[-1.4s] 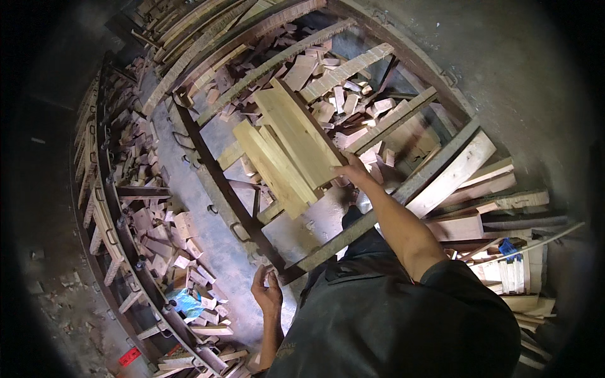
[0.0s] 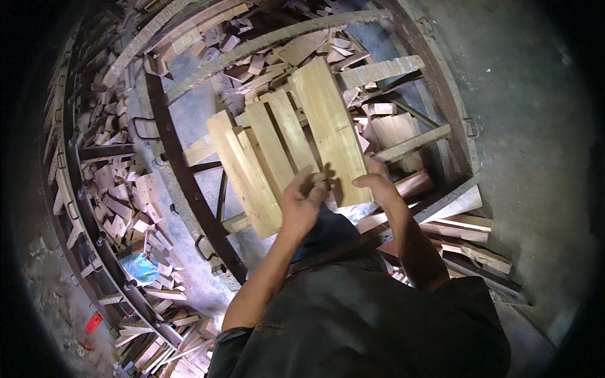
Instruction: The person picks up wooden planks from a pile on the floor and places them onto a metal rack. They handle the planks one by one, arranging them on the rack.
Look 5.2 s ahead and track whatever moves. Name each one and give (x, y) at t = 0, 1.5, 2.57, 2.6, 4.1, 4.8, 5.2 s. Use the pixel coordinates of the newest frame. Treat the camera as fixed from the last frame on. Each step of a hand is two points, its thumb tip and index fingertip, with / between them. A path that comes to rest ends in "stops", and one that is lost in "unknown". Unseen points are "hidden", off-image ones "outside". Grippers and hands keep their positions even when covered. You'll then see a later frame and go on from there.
wooden plank with dark knot: (257, 168) (257, 168) (257, 168) (257, 168) (268, 186) (277, 183) (278, 176)
narrow wooden plank: (268, 151) (268, 151) (264, 165) (264, 165) (361, 110) (379, 107) (378, 107)
narrow wooden plank: (294, 135) (286, 150) (369, 111) (368, 111) hidden (364, 115) (364, 115)
left hand: (320, 185)/(308, 168) (304, 176)/(273, 158) (280, 187)/(245, 174) (282, 187)/(247, 173) (272, 194)/(262, 173) (259, 173)/(292, 165) (261, 168)/(296, 153)
right hand: (358, 180)/(349, 161) (306, 203)/(316, 166) (381, 153)/(386, 131) (381, 153)/(386, 132) (363, 160)/(367, 140) (395, 149)/(397, 128) (364, 153)/(368, 130)

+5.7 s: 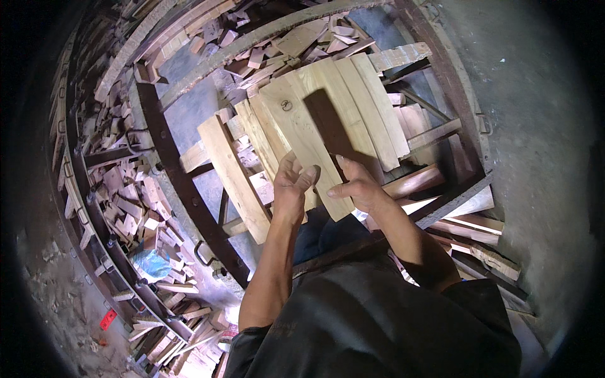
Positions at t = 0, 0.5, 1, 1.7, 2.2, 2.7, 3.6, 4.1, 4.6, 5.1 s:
wooden plank with dark knot: (308, 149) (407, 105) (428, 91) (428, 86) (445, 83) (441, 88) (448, 85) stops
narrow wooden plank: (382, 104) (382, 104) (382, 104) (382, 104) (382, 104) (382, 104) (392, 76) (391, 79) (410, 95) (420, 95)
left hand: (311, 166)/(304, 151) (319, 140)/(301, 123) (318, 144)/(302, 127) (318, 142)/(301, 128) (317, 142)/(299, 128) (316, 144)/(299, 129) (320, 143)/(304, 126) stops
right hand: (333, 193)/(320, 157) (405, 150)/(397, 120) (427, 120)/(425, 103) (422, 100)/(430, 93) (428, 89)/(432, 78) (436, 83)/(435, 80) (395, 115)/(403, 104) (388, 125)/(403, 107) (420, 114)/(398, 108) (430, 124)/(430, 121)

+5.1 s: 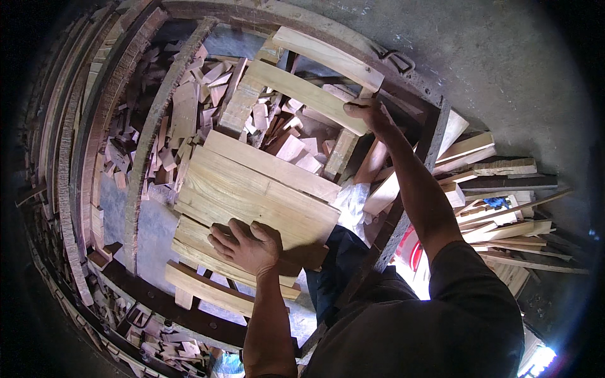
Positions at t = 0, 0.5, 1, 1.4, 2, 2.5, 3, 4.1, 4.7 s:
narrow wooden plank: (308, 96) (313, 70) (319, 69) stops
narrow wooden plank: (272, 166) (272, 166) (258, 161) (283, 149) (289, 129) (304, 77) (311, 82) stops
wide wooden board: (263, 190) (263, 190) (263, 190) (263, 190) (263, 190) (263, 190) (263, 190) (268, 177) (242, 159)
wooden board with glue seam: (199, 236) (199, 236) (199, 236) (199, 236) (199, 236) (199, 236) (199, 236) (199, 236) (236, 252)
yellowish wooden plank: (224, 267) (224, 267) (224, 267) (224, 267) (224, 267) (224, 267) (224, 267) (224, 267) (236, 275)
left hand: (254, 224)/(231, 223) (255, 225)/(232, 223) (256, 225)/(233, 222) (254, 224)/(233, 221) (254, 224)/(232, 223) (254, 223)/(233, 221) (255, 227)/(234, 220) (242, 237)/(218, 236) (241, 270)/(237, 259)
right hand: (343, 110)/(343, 105) (319, 85)/(314, 64) (292, 185)/(291, 153) (308, 151)/(292, 158) (317, 138)/(317, 112) (321, 97)/(312, 69) (283, 182)/(281, 157) (293, 187)/(287, 163) (276, 269)/(273, 245)

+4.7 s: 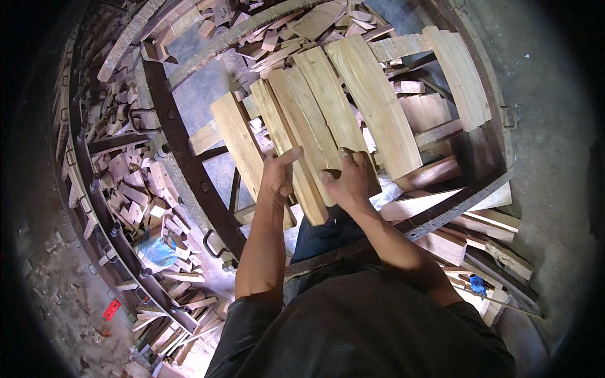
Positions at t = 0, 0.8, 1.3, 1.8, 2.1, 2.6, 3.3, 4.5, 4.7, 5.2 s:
wooden board with glue seam: (308, 132) (363, 117) (366, 105) (277, 134) (198, 227) (200, 301) (209, 324) (291, 207) (286, 204) (266, 201)
yellowish wooden plank: (288, 151) (295, 150) (300, 146) (296, 139) stops
left hand: (299, 150)/(298, 141) (298, 150)/(300, 144) (301, 132)/(282, 119) (241, 234)/(221, 161) (165, 300)/(158, 240) (184, 344)/(167, 317) (208, 360)/(188, 339) (288, 254)/(299, 207) (253, 235)/(275, 197) (243, 252)/(256, 203)
right hand: (327, 174)/(341, 153) (382, 175)/(356, 146) (399, 178)/(364, 146) (373, 253)/(318, 201) (303, 302)/(252, 291) (253, 345)/(238, 312) (241, 342)/(228, 326) (344, 256)/(333, 209) (345, 247)/(334, 197) (349, 236)/(323, 203)

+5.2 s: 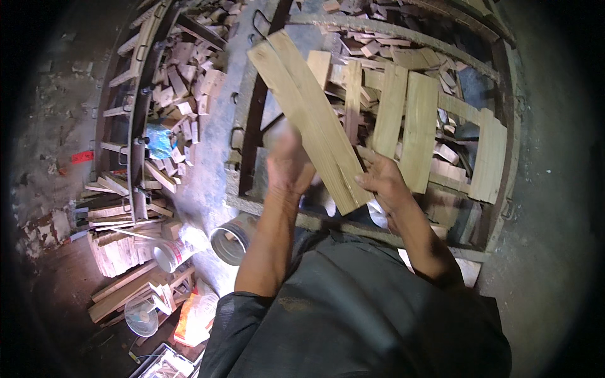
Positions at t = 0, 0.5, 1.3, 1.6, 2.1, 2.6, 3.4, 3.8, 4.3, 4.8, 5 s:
thick pale wooden plank: (319, 71) (319, 71) (319, 71) (319, 71) (319, 71) (319, 71) (319, 71) (319, 71) (308, 99) (335, 120) (376, 132)
wooden board with glue seam: (314, 121) (285, 133) (252, 174) (260, 181) (269, 166) (401, 167) (480, 146) (475, 147) (472, 151) stops
left hand: (286, 126)/(313, 112) (271, 140)/(291, 124) (253, 165)/(257, 151) (266, 168)/(261, 158) (291, 169)/(285, 157) (309, 205)/(302, 181) (302, 179)/(293, 164) (298, 170)/(288, 155) (312, 142)/(296, 118) (331, 158)/(338, 138) (361, 160)/(362, 145)
right hand: (355, 178)/(349, 151) (342, 188)/(335, 158) (322, 209)/(313, 184) (323, 208)/(310, 194) (307, 220)/(310, 173) (416, 186)/(387, 167) (453, 159)/(473, 152) (456, 159)/(474, 153) (386, 160)/(394, 142) (335, 154)/(351, 127) (371, 155)/(389, 133)

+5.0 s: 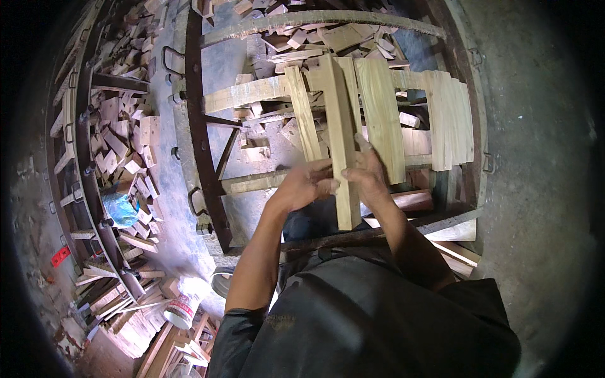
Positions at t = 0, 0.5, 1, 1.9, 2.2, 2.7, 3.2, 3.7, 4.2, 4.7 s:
thick pale wooden plank: (340, 142) (350, 130) (307, 107) (396, 127) (405, 118) (384, 122) (381, 121) (388, 117) stops
wide wooden board: (381, 118) (381, 118) (381, 118) (381, 118) (381, 118) (364, 121) (361, 122) (364, 120) (356, 116) (355, 121)
medium wooden plank: (351, 90) (351, 90) (351, 90) (351, 90) (351, 90) (340, 124) (332, 129) (328, 130) (323, 126) (325, 125)
yellowish wooden plank: (303, 118) (301, 134) (274, 147) (309, 121) (306, 121) (308, 122) (307, 123) (299, 124) stops
left hand: (336, 181)/(330, 160) (310, 157)/(292, 140) (261, 175)/(281, 152) (295, 170)/(292, 163) (296, 153)/(281, 140) (307, 149)/(293, 136) (305, 152)/(293, 143) (300, 157)/(291, 146) (303, 168)/(284, 152) (302, 166)/(283, 153)
right hand: (346, 174)/(354, 138) (352, 167)/(363, 134) (310, 157)/(307, 145) (401, 124)/(396, 113) (408, 125)/(418, 112) (384, 133)/(388, 118) (379, 137)/(390, 120) (375, 146)/(382, 122) (360, 138)/(380, 119) (354, 138)/(362, 127)

